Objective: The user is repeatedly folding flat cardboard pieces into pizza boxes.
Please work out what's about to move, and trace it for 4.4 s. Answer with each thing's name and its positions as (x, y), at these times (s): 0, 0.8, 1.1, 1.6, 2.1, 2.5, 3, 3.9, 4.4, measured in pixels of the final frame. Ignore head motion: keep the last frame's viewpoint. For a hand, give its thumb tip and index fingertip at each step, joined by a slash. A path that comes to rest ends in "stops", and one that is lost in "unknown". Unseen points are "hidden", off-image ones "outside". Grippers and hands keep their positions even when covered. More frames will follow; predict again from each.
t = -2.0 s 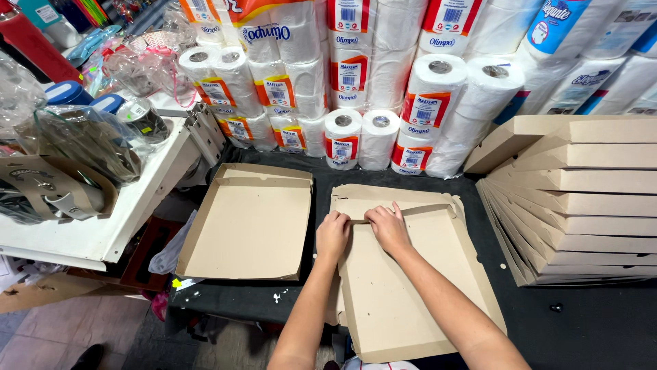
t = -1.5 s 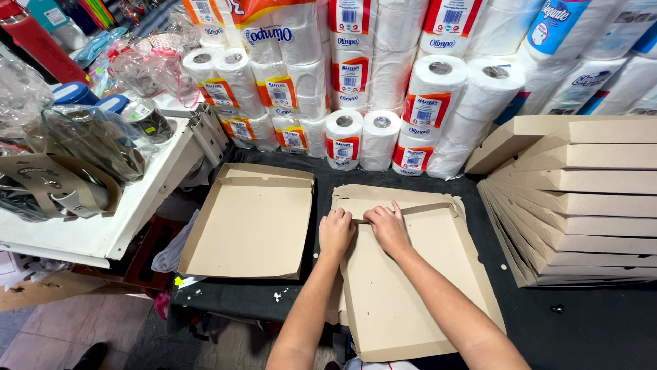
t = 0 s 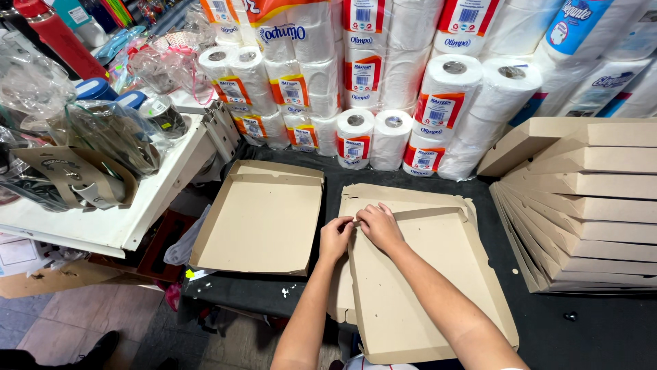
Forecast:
brown cardboard pizza box tray: (426, 283) (424, 281) (424, 282) (421, 282) (418, 284) (418, 285) (417, 291) (405, 296) (399, 291)
left hand: (351, 223)/(353, 217) (353, 224)/(351, 219) (355, 225)/(349, 223) (349, 221)/(349, 222) (338, 227)/(339, 219) (338, 230)/(345, 212) (349, 223)/(360, 212) (439, 230)/(445, 226) (449, 230)/(456, 227)
right hand: (360, 222)/(360, 221) (356, 222)/(358, 222) (357, 222)/(359, 221) (358, 227)/(360, 225) (362, 221)/(360, 217) (407, 212)/(402, 196) (466, 224)/(461, 212) (470, 242)/(469, 236) (472, 232)/(467, 239)

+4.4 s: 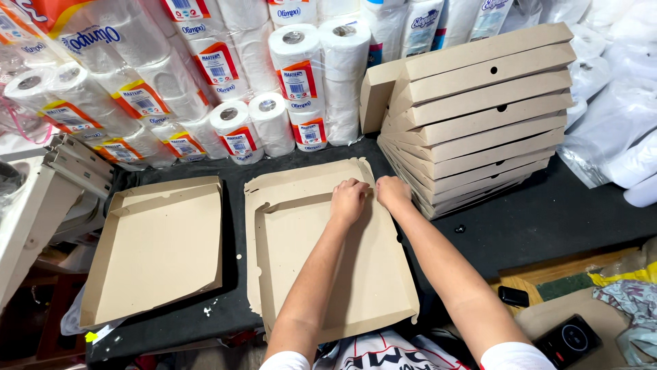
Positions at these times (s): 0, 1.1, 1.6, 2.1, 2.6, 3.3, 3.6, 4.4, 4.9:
left hand: (362, 192)/(367, 188) (372, 194)/(376, 196) (369, 191)/(373, 193) (367, 194)/(371, 198) (365, 193)/(369, 196) (372, 199)/(373, 200) (371, 198)/(373, 200) (376, 206)/(378, 200) (381, 208)/(379, 204)
right hand: (382, 187)/(380, 195) (383, 200)/(386, 197) (382, 195)/(383, 193) (380, 195)/(385, 196) (381, 196)/(385, 199) (384, 199)/(385, 202) (387, 201)/(389, 204) (382, 205)/(387, 204) (388, 206)/(387, 210)

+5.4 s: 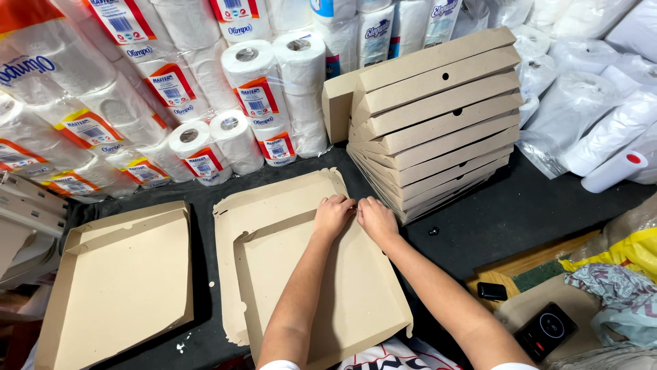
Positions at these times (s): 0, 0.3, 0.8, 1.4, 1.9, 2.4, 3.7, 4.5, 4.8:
brown cardboard pizza box tray: (320, 282) (321, 281) (322, 281) (288, 232) (279, 239) (278, 240) (290, 241) (278, 304) (311, 297)
left hand: (354, 211)/(354, 204) (351, 204)/(353, 203) (350, 202)/(344, 196) (369, 249)/(368, 226) (346, 261)/(352, 254) (356, 256)/(352, 259) (336, 281)/(336, 276) (292, 356)/(299, 359) outside
right hand: (362, 212)/(365, 212) (362, 211)/(365, 212) (364, 209)/(364, 204) (370, 228)/(364, 209) (364, 244)/(359, 240) (362, 253)/(357, 243) (380, 248)/(378, 246) (369, 266)/(365, 263) (378, 257)/(376, 261)

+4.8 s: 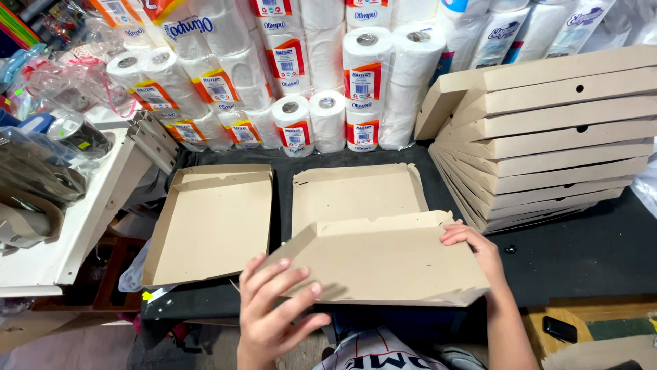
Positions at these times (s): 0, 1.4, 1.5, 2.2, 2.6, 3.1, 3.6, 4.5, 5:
brown cardboard pizza box tray: (382, 262) (347, 217) (348, 219) (352, 224) (339, 233) stops
brown cardboard pizza box tray: (212, 226) (212, 226) (212, 226) (212, 226) (212, 226) (212, 226) (219, 224) (284, 212) (332, 216)
left hand: (330, 318)/(316, 287) (303, 243)/(293, 248) (307, 247)/(296, 252) (309, 250)/(293, 251) (311, 265)/(304, 255) (261, 269)/(257, 252) (265, 268)/(265, 257) (332, 275)/(335, 270) (377, 273)/(371, 275)
right hand: (451, 243)/(447, 247) (423, 246)/(438, 227) (421, 249)/(436, 233) (423, 259)/(437, 242) (414, 244)/(423, 229) (319, 255)/(318, 237) (280, 252)/(284, 241) (348, 259)/(343, 242) (391, 266)/(400, 250)

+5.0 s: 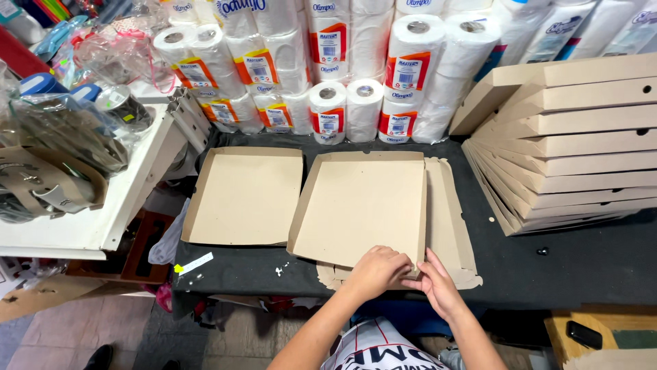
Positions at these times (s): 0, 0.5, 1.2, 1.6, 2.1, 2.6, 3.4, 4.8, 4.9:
brown cardboard pizza box tray: (362, 209) (391, 224) (403, 216) (404, 218) (420, 234) (416, 225) (412, 215) (416, 231) (418, 230)
left hand: (408, 268)/(402, 270) (371, 282)/(365, 268) (367, 285)/(373, 288) (393, 288)/(400, 293) (353, 272)/(360, 268) (356, 273)/(354, 272) (387, 285)/(396, 287) (355, 273)/(356, 270) (352, 273)/(352, 272)
right hand: (420, 262)/(428, 247) (469, 254)/(462, 245) (480, 245)/(460, 235) (430, 266)/(433, 252) (477, 267)/(472, 262) (513, 252)/(471, 247) (428, 272)/(428, 258) (483, 269)/(474, 261) (488, 266)/(479, 261)

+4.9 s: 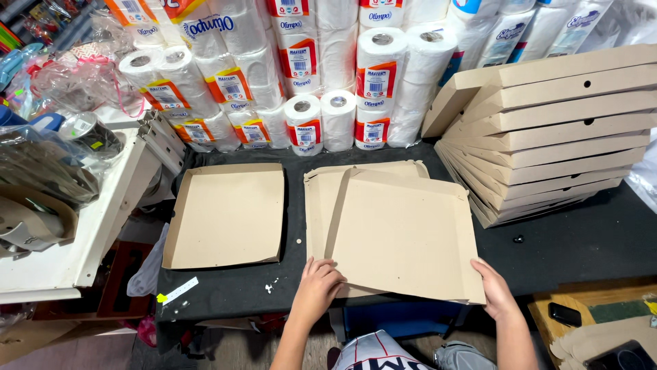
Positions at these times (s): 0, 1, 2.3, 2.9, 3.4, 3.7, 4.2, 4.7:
brown cardboard pizza box tray: (402, 234) (398, 221) (398, 233) (395, 248) (401, 268) (401, 259) (395, 241) (380, 197)
left hand: (343, 284)/(342, 283) (376, 301)/(392, 298) (353, 286)/(356, 277) (305, 280)/(317, 283) (299, 281)/(293, 278) (311, 269)/(265, 236) (324, 276)/(322, 258) (314, 253)/(299, 259)
right hand: (472, 262)/(462, 258) (429, 272)/(422, 262) (459, 268)/(456, 255) (476, 257)/(470, 242) (500, 272)/(496, 254) (473, 267)/(480, 246) (446, 268)/(450, 253) (457, 246)/(460, 244)

